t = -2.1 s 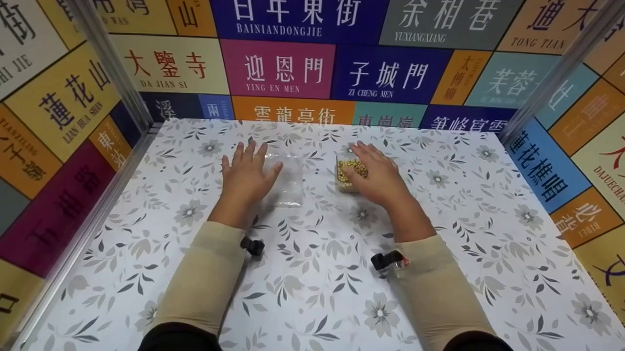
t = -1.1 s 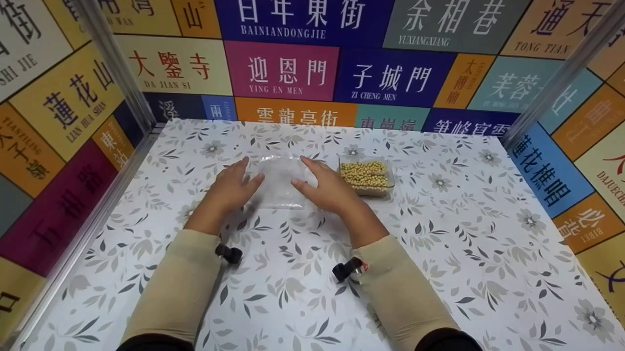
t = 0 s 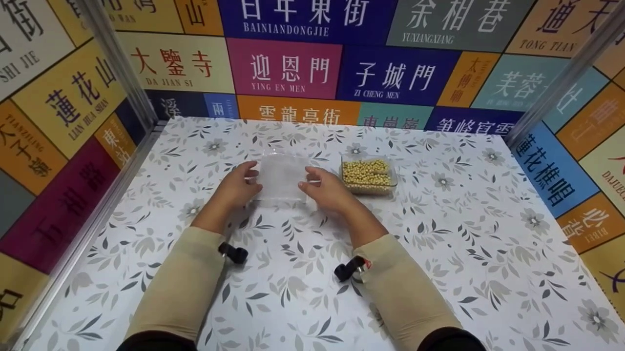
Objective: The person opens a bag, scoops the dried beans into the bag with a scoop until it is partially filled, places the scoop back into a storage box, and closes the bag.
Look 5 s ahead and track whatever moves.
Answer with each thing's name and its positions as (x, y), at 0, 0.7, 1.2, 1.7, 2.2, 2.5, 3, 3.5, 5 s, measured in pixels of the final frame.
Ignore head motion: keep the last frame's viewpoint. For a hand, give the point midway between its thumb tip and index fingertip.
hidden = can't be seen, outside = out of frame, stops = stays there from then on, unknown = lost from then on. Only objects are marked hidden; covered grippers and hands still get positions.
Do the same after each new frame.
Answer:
translucent plastic zip bag: (283, 176) (308, 168) (329, 168) (337, 170) (341, 176) (342, 179) (340, 185) (337, 186) (339, 191)
left hand: (265, 168) (288, 157) (311, 142) (323, 141) (324, 140) (331, 142) (337, 142) (348, 151) (352, 155)
right hand: (308, 172) (341, 156) (362, 153) (370, 154) (371, 150) (367, 150) (367, 147) (361, 152) (356, 154)

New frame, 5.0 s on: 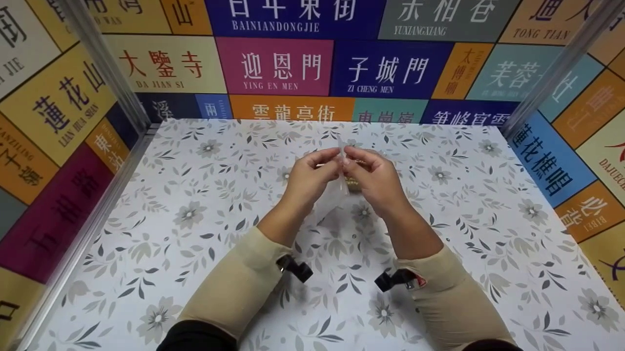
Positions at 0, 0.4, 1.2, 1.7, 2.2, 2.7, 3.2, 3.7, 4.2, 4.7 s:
translucent plastic zip bag: (334, 189) (332, 191) (334, 193) (334, 193) (334, 193) (336, 183) (332, 181) (337, 178) (342, 176) (344, 170)
left hand: (346, 152) (345, 153) (350, 156) (351, 156) (348, 159) (343, 160) (328, 157) (329, 157) (344, 162) (342, 158)
right hand: (351, 151) (349, 153) (350, 153) (349, 157) (350, 159) (357, 157) (371, 155) (376, 152) (375, 151) (370, 152)

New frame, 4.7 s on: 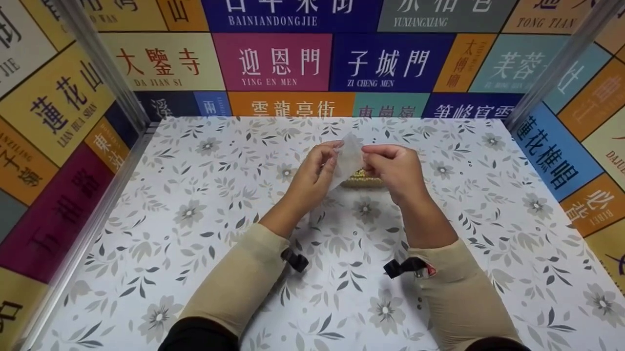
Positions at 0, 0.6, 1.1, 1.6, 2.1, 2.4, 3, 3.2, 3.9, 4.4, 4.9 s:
translucent plastic zip bag: (344, 166) (340, 167) (341, 172) (341, 172) (330, 169) (328, 169) (328, 164) stops
left hand: (342, 154) (336, 152) (342, 153) (344, 155) (333, 148) (331, 146) (327, 143) (325, 142) (322, 140) stops
right hand: (370, 148) (367, 148) (367, 147) (369, 144) (384, 136) (393, 135) (394, 150) (393, 149) (396, 151) (400, 152) (404, 151)

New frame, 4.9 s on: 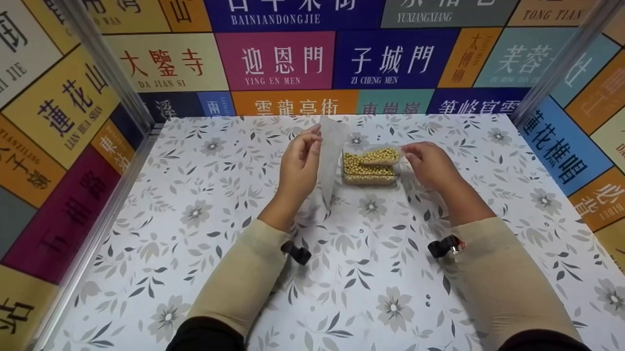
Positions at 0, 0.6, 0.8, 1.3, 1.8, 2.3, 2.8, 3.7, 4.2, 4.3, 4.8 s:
translucent plastic zip bag: (330, 160) (328, 159) (329, 159) (327, 158) (323, 157) stops
clear plastic scoop: (379, 155) (383, 154) (385, 155) (385, 145) (374, 114) (355, 111) (349, 113) (389, 123) (402, 143) (403, 145) (402, 156)
left hand: (326, 137) (325, 136) (325, 137) (323, 136) (320, 133) (320, 132) (316, 129) stops
right hand: (410, 148) (413, 150) (414, 151) (415, 142) (407, 110) (387, 96) (380, 96) (417, 111) (430, 129) (430, 131) (424, 143)

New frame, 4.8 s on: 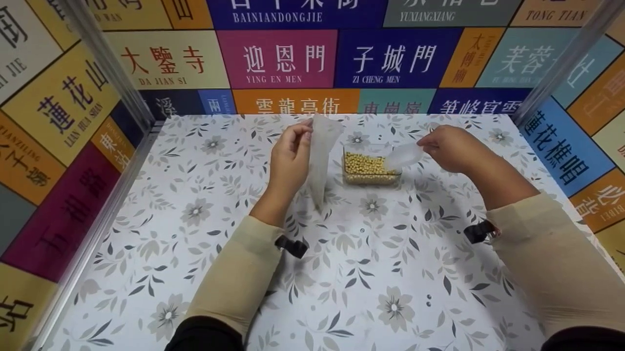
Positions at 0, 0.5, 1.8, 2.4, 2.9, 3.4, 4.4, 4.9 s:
clear plastic scoop: (403, 156) (393, 162) (384, 165) (385, 167) (386, 168) (387, 166) (387, 133) (360, 120)
right hand: (426, 143) (412, 148) (402, 163) (404, 161) (410, 161) (414, 163) (418, 133) (395, 112)

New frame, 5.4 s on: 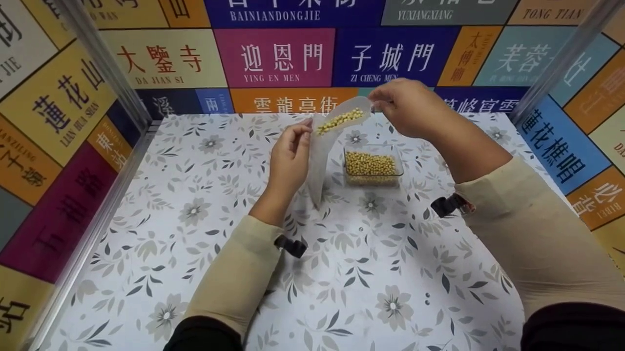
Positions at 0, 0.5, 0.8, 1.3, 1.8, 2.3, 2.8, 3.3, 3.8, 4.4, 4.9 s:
clear plastic scoop: (346, 115) (350, 111) (358, 112) (385, 119) (393, 138) (390, 148) (388, 153) (384, 158) (379, 159) (379, 161) (384, 162)
right hand: (376, 99) (379, 95) (390, 101) (415, 111) (420, 129) (416, 139) (409, 143) (405, 152) (398, 154) (398, 155) (404, 155)

